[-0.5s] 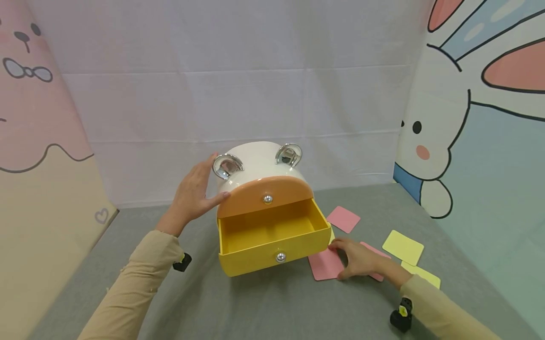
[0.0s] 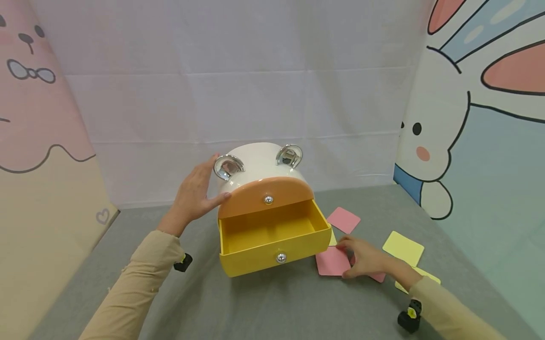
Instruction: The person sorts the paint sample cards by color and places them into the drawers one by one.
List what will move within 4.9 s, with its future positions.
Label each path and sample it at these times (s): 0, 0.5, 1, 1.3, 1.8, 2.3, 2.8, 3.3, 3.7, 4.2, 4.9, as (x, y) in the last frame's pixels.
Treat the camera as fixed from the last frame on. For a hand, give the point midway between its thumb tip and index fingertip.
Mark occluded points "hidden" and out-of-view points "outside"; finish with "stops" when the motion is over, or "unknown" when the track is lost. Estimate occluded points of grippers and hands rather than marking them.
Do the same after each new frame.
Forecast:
pink paint sample card: (332, 262) (359, 226) (325, 203) (303, 206) (293, 213) (290, 230) stops
pink paint sample card: (377, 275) (377, 275) (377, 275) (377, 275) (377, 275) (377, 275) (377, 275) (377, 275) (377, 275) (377, 275) (366, 260)
right hand: (337, 262) (363, 230) (332, 207) (310, 208) (299, 213) (301, 214) (311, 213) (342, 220) (366, 245) (376, 269) (375, 268)

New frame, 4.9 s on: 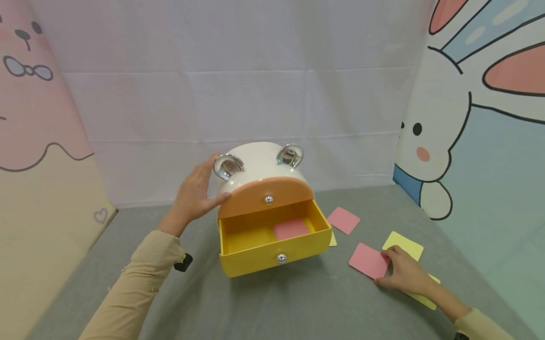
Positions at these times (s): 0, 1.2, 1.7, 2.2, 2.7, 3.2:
pink paint sample card: (369, 262) (344, 198) (301, 195) (276, 210) (259, 235) (259, 235)
right hand: (375, 269) (354, 204) (311, 199) (285, 211) (276, 219) unknown

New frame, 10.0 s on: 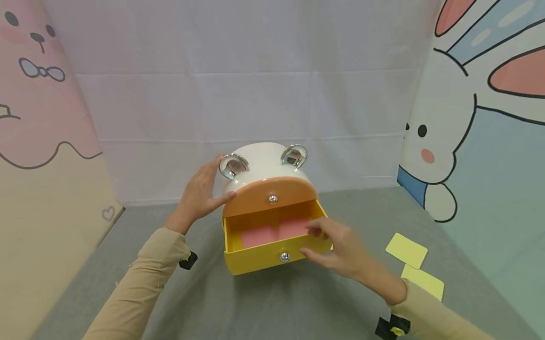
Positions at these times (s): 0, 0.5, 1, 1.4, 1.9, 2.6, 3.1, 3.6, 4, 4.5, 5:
yellow drawer with silver knob: (279, 246) (279, 246) (279, 246) (278, 244) (275, 234) (271, 224) (271, 219) stops
right hand: (301, 242) (289, 260) (283, 259) (283, 257) (279, 244) (274, 231) (273, 225) (276, 230) (277, 241) (274, 243) (276, 251)

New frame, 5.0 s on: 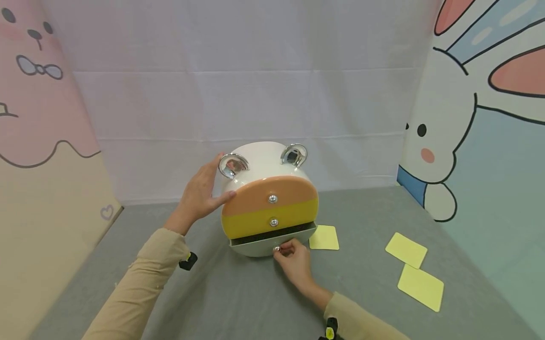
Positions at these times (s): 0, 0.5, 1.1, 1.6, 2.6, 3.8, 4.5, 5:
gray-green drawer with silver knob: (272, 242) (276, 252) (280, 260) stops
yellow paint sample card: (324, 237) (324, 237) (324, 237) (324, 237) (324, 237) (328, 234) (342, 224) (336, 219)
right hand: (276, 251) (281, 268) (283, 278) (285, 280) (332, 255) (329, 237) (348, 226) (343, 219)

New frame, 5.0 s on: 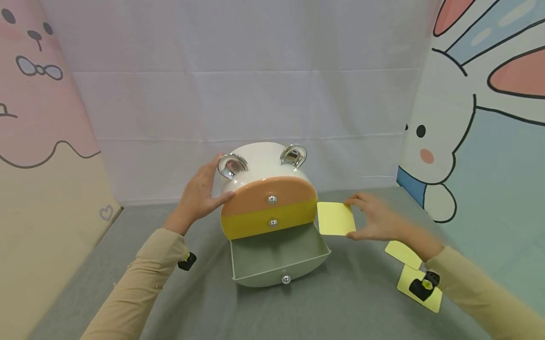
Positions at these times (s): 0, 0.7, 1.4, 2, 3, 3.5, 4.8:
yellow paint sample card: (336, 219) (298, 237) (282, 256) stops
yellow paint sample card: (420, 289) (420, 289) (420, 289) (420, 289) (420, 289) (420, 289) (385, 239)
right hand: (343, 220) (305, 235) (298, 240) (323, 234) (416, 278) (425, 295) (390, 251)

